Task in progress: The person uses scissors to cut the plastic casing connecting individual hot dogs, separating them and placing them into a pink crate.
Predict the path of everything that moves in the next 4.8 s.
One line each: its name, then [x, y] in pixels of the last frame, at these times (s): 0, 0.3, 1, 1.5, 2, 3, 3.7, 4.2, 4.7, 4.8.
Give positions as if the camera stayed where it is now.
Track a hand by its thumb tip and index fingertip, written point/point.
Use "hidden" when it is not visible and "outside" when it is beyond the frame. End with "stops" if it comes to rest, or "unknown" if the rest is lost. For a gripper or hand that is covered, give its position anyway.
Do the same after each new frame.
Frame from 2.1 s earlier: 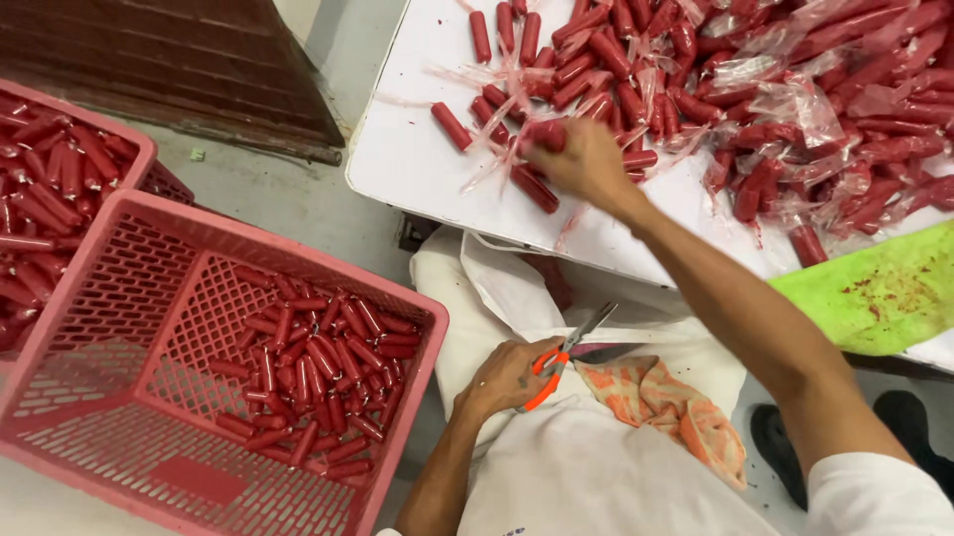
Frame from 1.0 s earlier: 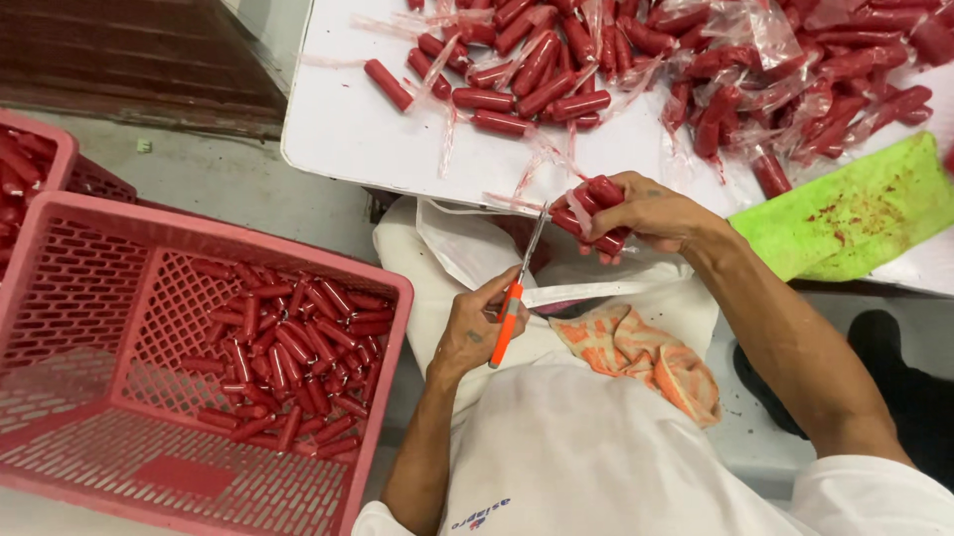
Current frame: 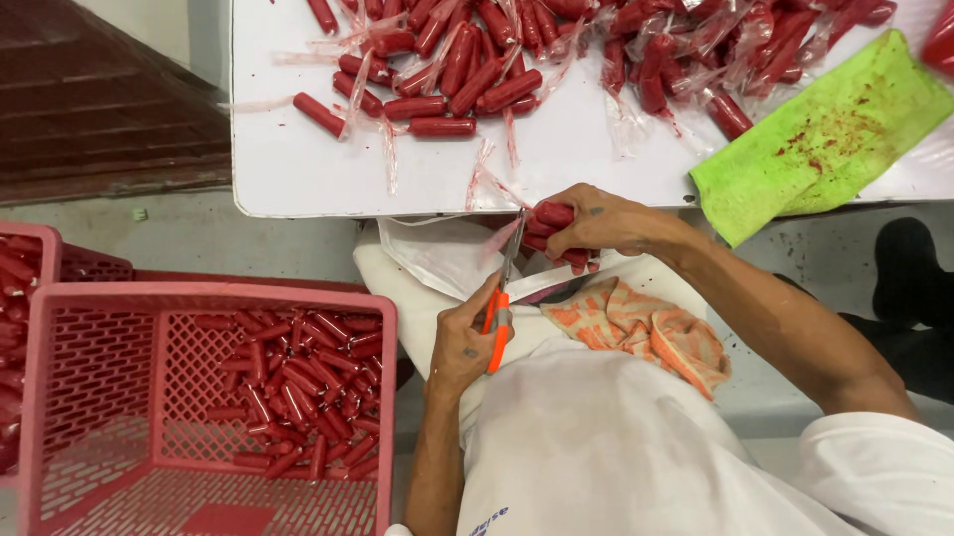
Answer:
orange-handled scissors: [502, 295] [501, 300] [502, 305] [510, 331] [514, 322] [507, 321] [515, 318] [517, 316] [508, 318] [502, 324]
bunch of red hot dogs: [558, 231] [558, 233] [555, 241] [405, 296] hidden hidden hidden hidden hidden hidden
bunch of red hot dogs: hidden hidden hidden hidden hidden [469, 70] [447, 115] [407, 82] [423, 49] [449, 31]
left hand: [504, 318]/[499, 274] [508, 327]/[503, 284] [510, 340]/[507, 295] [509, 363]/[517, 322] [514, 355]/[519, 316] [499, 355]/[518, 315] [513, 353]/[521, 312] [516, 351]/[525, 312] [507, 346]/[515, 311] [495, 358]/[516, 316]
right hand: [548, 258]/[544, 249] [554, 258]/[551, 251] [566, 266]/[566, 263] [417, 318]/[393, 308] [482, 100]/[477, 88] [451, 93]/[448, 66] [452, 149]/[441, 125] [416, 104]/[405, 74] [416, 87]/[418, 63] [421, 67]/[448, 52]

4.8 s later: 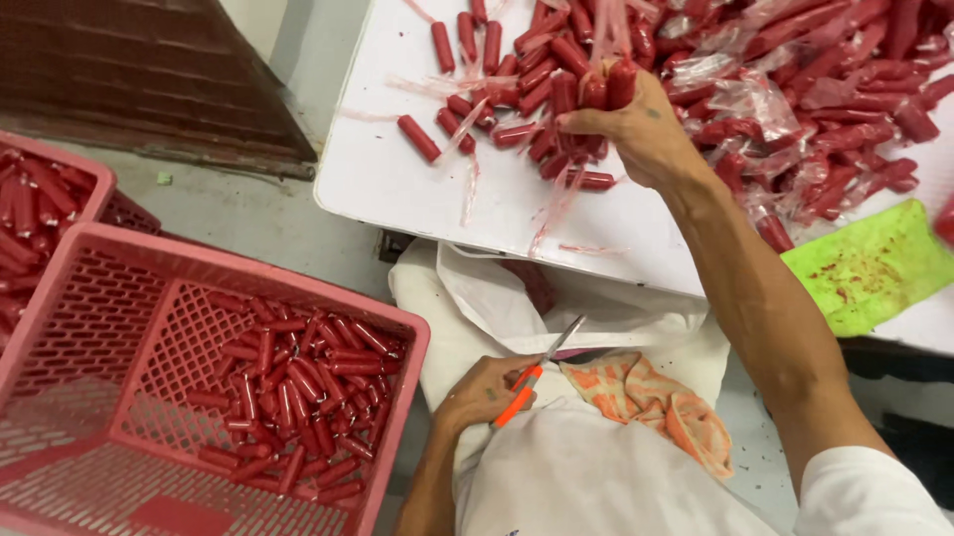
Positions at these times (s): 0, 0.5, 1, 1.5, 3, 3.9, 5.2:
orange-handled scissors: [538, 368] [526, 335] [529, 336] [522, 331] [526, 381] [547, 378] [541, 372]
bunch of red hot dogs: [593, 103] [599, 224] [586, 239] [597, 268] [598, 297] hidden hidden
bunch of red hot dogs: hidden hidden hidden hidden hidden [585, 174] [584, 149]
left hand: [526, 399]/[552, 363] [515, 367]/[531, 316] [508, 367]/[529, 324] [512, 372]/[523, 318] [518, 413]/[531, 374] [536, 408]/[550, 372] [529, 404]/[545, 366]
right hand: [557, 123]/[588, 118] [569, 252]/[589, 233] [565, 263]/[582, 246] [579, 297]/[585, 278] [599, 325]/[586, 303] [585, 200]/[581, 177] [579, 162]/[594, 158]

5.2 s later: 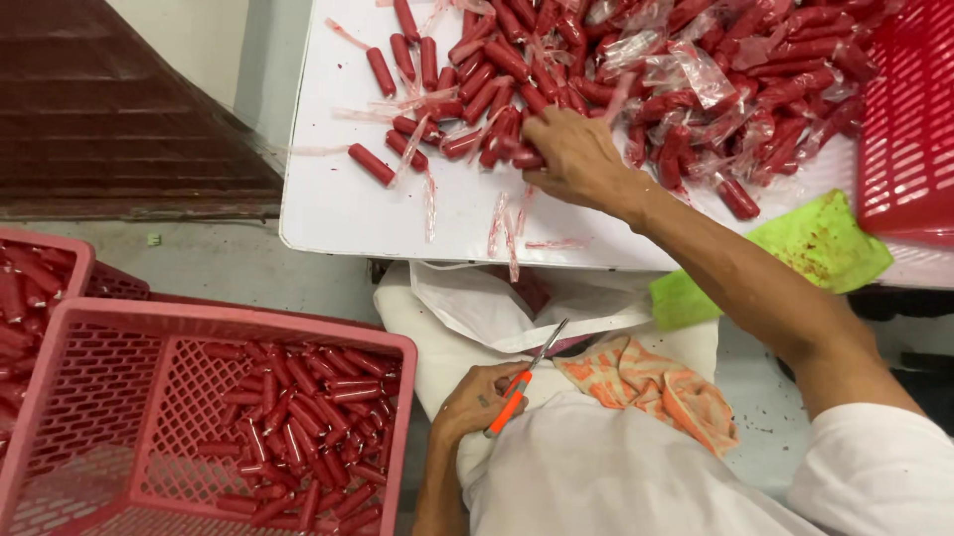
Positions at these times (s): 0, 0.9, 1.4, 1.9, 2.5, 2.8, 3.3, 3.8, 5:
orange-handled scissors: [528, 372] [508, 367] [510, 333] [511, 336] [521, 344] [522, 345] [512, 352] [518, 337] [517, 341]
bunch of red hot dogs: [529, 147] [519, 148] [566, 247] [570, 257] [568, 268] [566, 275] [565, 238] [553, 248] [540, 245]
left hand: [519, 406]/[532, 365] [506, 400]/[512, 355] [513, 363]/[504, 316] [514, 364]/[504, 313] [531, 374]/[526, 330] [530, 375]/[525, 332] [513, 387]/[515, 341] [513, 371]/[520, 329] [507, 378]/[518, 329]
right hand: [527, 161]/[540, 155] [501, 169]/[506, 138] [553, 272]/[553, 245] [555, 282]/[554, 257] [556, 295]/[554, 272] [555, 298]/[552, 277] [531, 240]/[531, 228] [516, 253]/[517, 239] [512, 245]/[508, 235]

